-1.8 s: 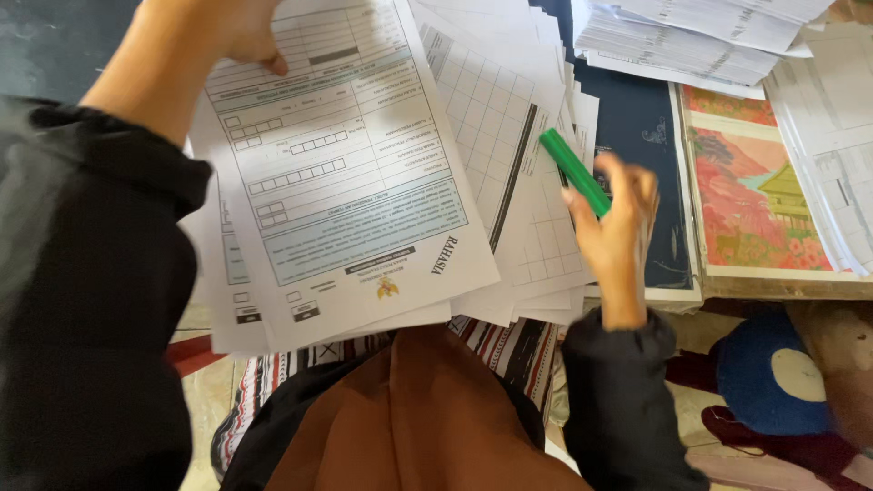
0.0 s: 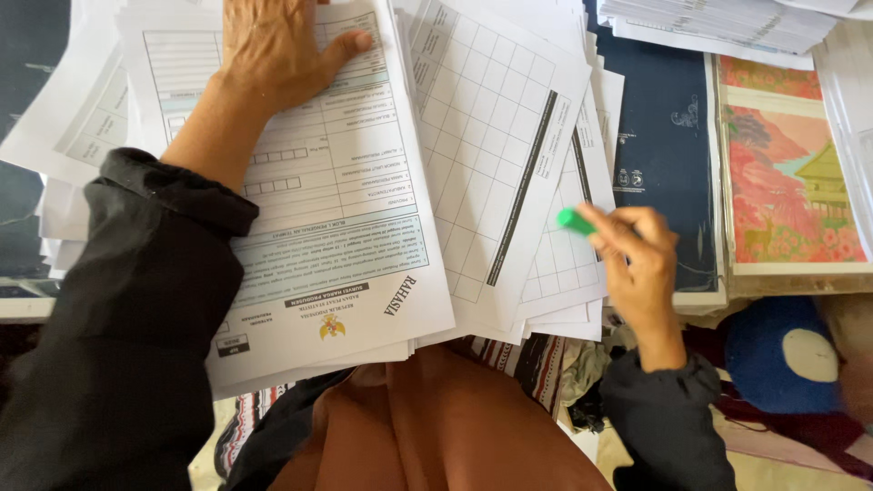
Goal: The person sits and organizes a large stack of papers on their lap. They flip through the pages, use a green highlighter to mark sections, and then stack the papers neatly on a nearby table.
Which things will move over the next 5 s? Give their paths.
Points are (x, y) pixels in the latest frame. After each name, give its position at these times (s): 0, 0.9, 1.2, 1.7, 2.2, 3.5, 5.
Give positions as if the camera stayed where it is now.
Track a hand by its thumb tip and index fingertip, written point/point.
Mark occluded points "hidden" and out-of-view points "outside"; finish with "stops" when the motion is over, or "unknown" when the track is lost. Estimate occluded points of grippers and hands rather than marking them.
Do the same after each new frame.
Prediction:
green stick-shaped tool: (595, 229) (662, 269) stops
stack of folded RAHASIA forms: (293, 184) (385, 138) (361, 103) (342, 146) (399, 185) (375, 238) (371, 323)
left hand: (378, 41)/(321, 14) outside (64, 33)/(56, 13) (104, 205)/(75, 30) outside (309, 9)/(301, 87) (320, 69)/(327, 144)
right hand: (587, 245)/(583, 220) outside/(796, 87) (626, 177)/(734, 112) (659, 257)/(709, 71) (637, 252)/(598, 207) (460, 419)/(456, 346) (430, 271)/(457, 167)

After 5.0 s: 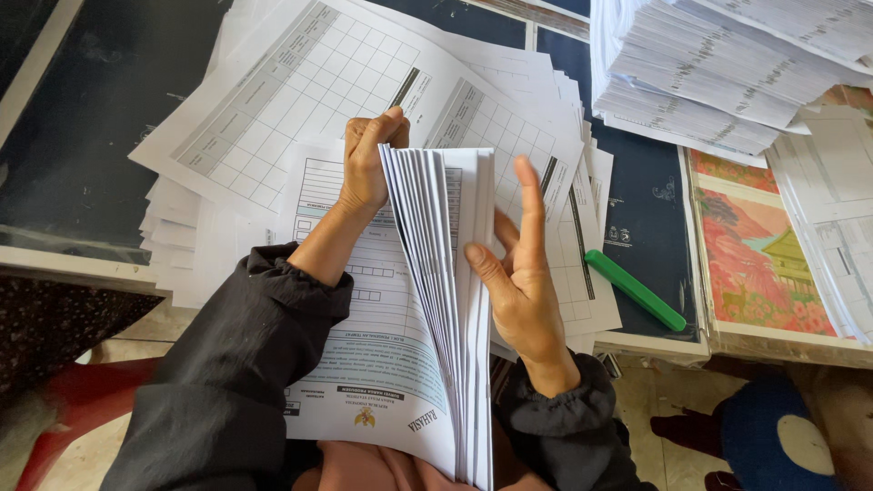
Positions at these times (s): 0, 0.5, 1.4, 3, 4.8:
stack of folded RAHASIA forms: (409, 307) (403, 305) (385, 306) (398, 168) outside
left hand: (396, 116)/(389, 170) (398, 115)/(392, 170) (345, 151)/(329, 127) (171, 190)/(194, 191) unknown
right hand: (471, 250)/(497, 180) (435, 275)/(460, 204) (513, 271)/(534, 233) (537, 224)/(576, 164) outside

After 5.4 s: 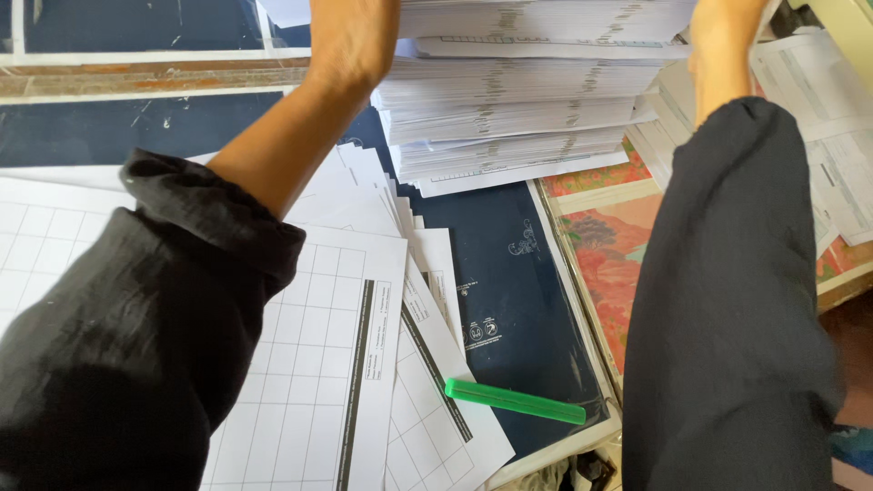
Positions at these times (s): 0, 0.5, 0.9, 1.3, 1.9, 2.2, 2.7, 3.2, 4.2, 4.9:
green stick-shaped tool: (516, 401) (516, 401) (516, 401) (551, 365) (549, 410) outside outside outside outside outside
stack of folded RAHASIA forms: (539, 16) (538, 34) hidden hidden hidden hidden hidden hidden hidden hidden
printed form sheet 1: (259, 355) (259, 355) (128, 428) outside outside (255, 392) (296, 372) (150, 463) (152, 405) (185, 382)
left hand: (389, 2)/outside (409, 29)/outside (117, 440)/(84, 345) outside outside outside outside outside outside outside

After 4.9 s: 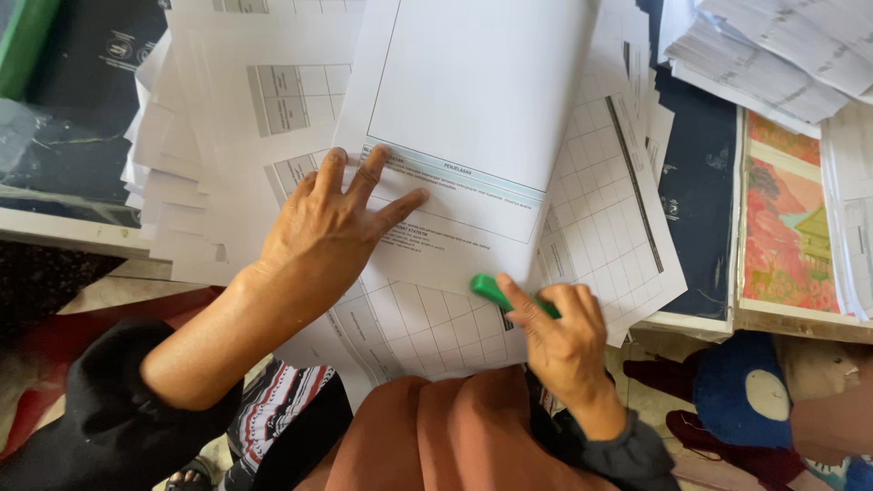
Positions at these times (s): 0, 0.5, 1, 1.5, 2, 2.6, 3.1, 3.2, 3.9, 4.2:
green stick-shaped tool: (516, 296) (595, 24) (704, 229) (857, 379) (695, 335) (550, 392) (524, 268) (505, 262) (486, 260) (485, 256)
printed form sheet 1: (464, 123) (450, 124) (532, 193) (737, 280) stops
printed form sheet 2: (450, 321) (450, 321) (450, 321) (489, 199) (493, 194) (542, 176) (441, 166) (422, 166) (403, 159) (415, 158)
left hand: (356, 218)/(423, 197) (334, 223)/(422, 198) (486, 378)/(537, 325) (491, 365)/(511, 317) (475, 355)/(514, 311) (549, 236)/(545, 173) (329, 259)/(335, 217) (323, 263)/(322, 224) (318, 274)/(325, 231) (322, 262)/(326, 230)
right hand: (518, 303)/(514, 281) (584, 57)/(597, 40) (645, 243)/(664, 229) (830, 347)/(828, 352) (696, 323)/(667, 327) (582, 311)/(571, 295) (494, 272)/(524, 212) (478, 269)/(505, 212) (458, 266)/(483, 216) (457, 267)/(481, 214)

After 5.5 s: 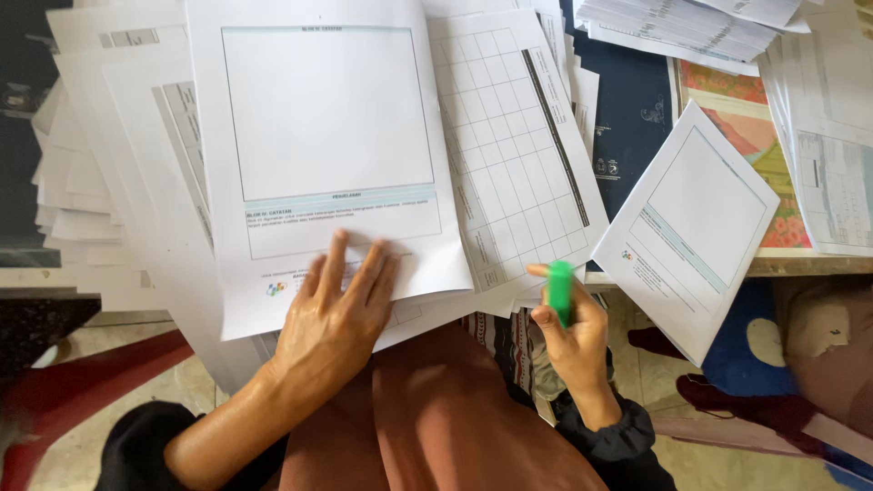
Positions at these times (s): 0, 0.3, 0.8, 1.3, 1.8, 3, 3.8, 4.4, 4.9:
green stick-shaped tool: (559, 293) (639, 287) (775, 326) (643, 322) (621, 320) (720, 326) (653, 306) (519, 304) (485, 242)
printed form sheet 2: (331, 150) (494, 219) (697, 224) (704, 218) stops
printed form sheet 3: hidden (332, 202) (393, 153) (391, 169) (389, 172) (467, 157) (505, 170) (407, 159) (390, 161)
printed form sheet 4: hidden hidden hidden hidden hidden (249, 223) (262, 156) stops
left hand: (394, 313)/(404, 267) (450, 385)/(484, 322) (389, 348)/(397, 231) (349, 301)/(399, 257) (413, 310)/(420, 259) (484, 303)/(468, 276) (515, 321)/(491, 298) (357, 242)/(306, 144) (323, 252)/(312, 192)
right hand: (545, 315)/(528, 283) (595, 304)/(598, 304) (750, 305)/(766, 316) (614, 307)/(608, 312) (602, 299)/(591, 313) (707, 294)/(720, 288) (641, 274)/(652, 270) (475, 305)/(506, 228) (457, 253)/(476, 197)

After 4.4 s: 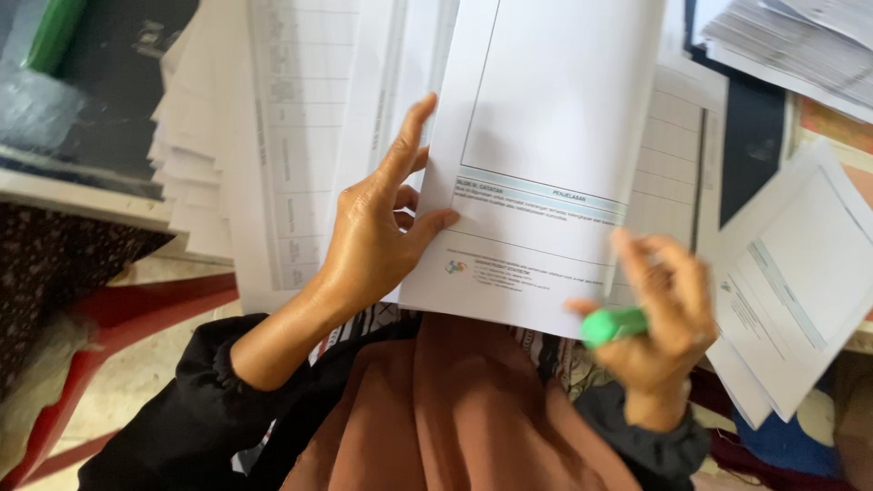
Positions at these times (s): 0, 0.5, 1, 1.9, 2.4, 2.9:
green stick-shaped tool: (617, 325) (577, 251) (568, 251) (571, 176) (631, 362) (863, 459)
printed form sheet 3: (532, 150) (502, 148) (499, 142) (497, 149) (548, 215) (827, 311)
printed form sheet 4: (396, 136) (396, 136) (396, 136) (396, 136) (396, 136) (576, 170)
left hand: (454, 224)/(435, 116) (412, 227)/(416, 165) (406, 233)/(415, 170) (402, 228)/(416, 176) (447, 292)/(461, 236) (474, 311)/(503, 258)
right hand: (567, 314)/(616, 242) (544, 256)/(577, 202) (535, 258)/(567, 203) (584, 194)/(580, 163) (603, 348)/(629, 383) (850, 425)/(860, 450)

